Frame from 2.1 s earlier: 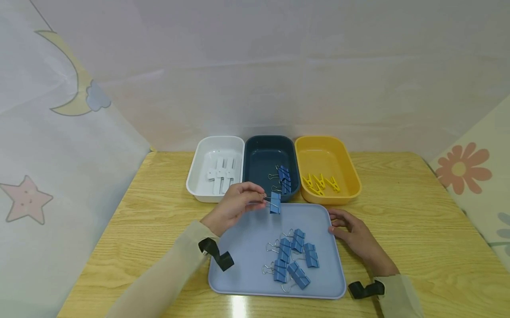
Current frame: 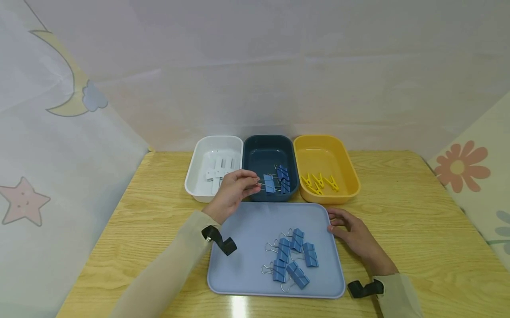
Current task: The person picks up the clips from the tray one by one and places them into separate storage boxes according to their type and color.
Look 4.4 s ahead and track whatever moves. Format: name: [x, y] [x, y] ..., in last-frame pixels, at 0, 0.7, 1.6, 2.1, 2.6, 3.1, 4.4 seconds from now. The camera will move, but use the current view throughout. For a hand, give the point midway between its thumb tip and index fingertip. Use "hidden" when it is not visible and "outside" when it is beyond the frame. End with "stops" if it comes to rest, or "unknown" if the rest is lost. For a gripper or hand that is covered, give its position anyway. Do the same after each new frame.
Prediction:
blue binder clip: [269, 183] [268, 179] [269, 175] [268, 171] [268, 169] [267, 166] [267, 161]
left hand: [263, 177] [262, 174] [262, 169] [262, 166] [261, 163] [261, 162] [261, 157]

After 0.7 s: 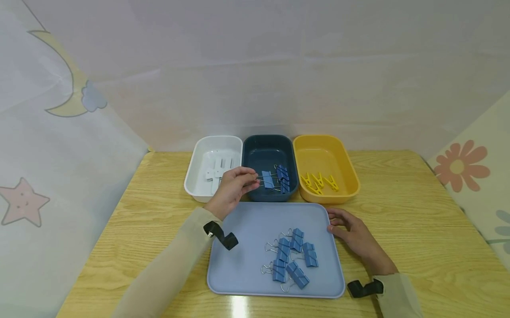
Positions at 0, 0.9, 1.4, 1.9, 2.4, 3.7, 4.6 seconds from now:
blue binder clip: [268, 179] [268, 174] [268, 171] [267, 168] [267, 166] [266, 160] [269, 157]
left hand: [261, 174] [262, 169] [262, 166] [261, 163] [260, 162] [261, 157] [265, 152]

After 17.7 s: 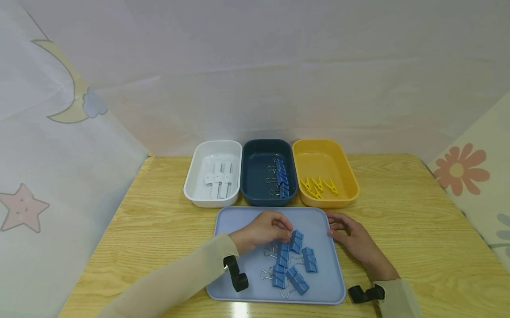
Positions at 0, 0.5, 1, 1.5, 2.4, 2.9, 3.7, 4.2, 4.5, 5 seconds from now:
blue binder clip: [296, 241] [297, 237] [298, 234] [297, 230] [290, 216] [285, 207] [277, 196] [275, 192] [274, 190] [272, 187]
left hand: [297, 235] [295, 231] [295, 228] [294, 223] [286, 208] [280, 200] [273, 190] [270, 186] [270, 184] [268, 180]

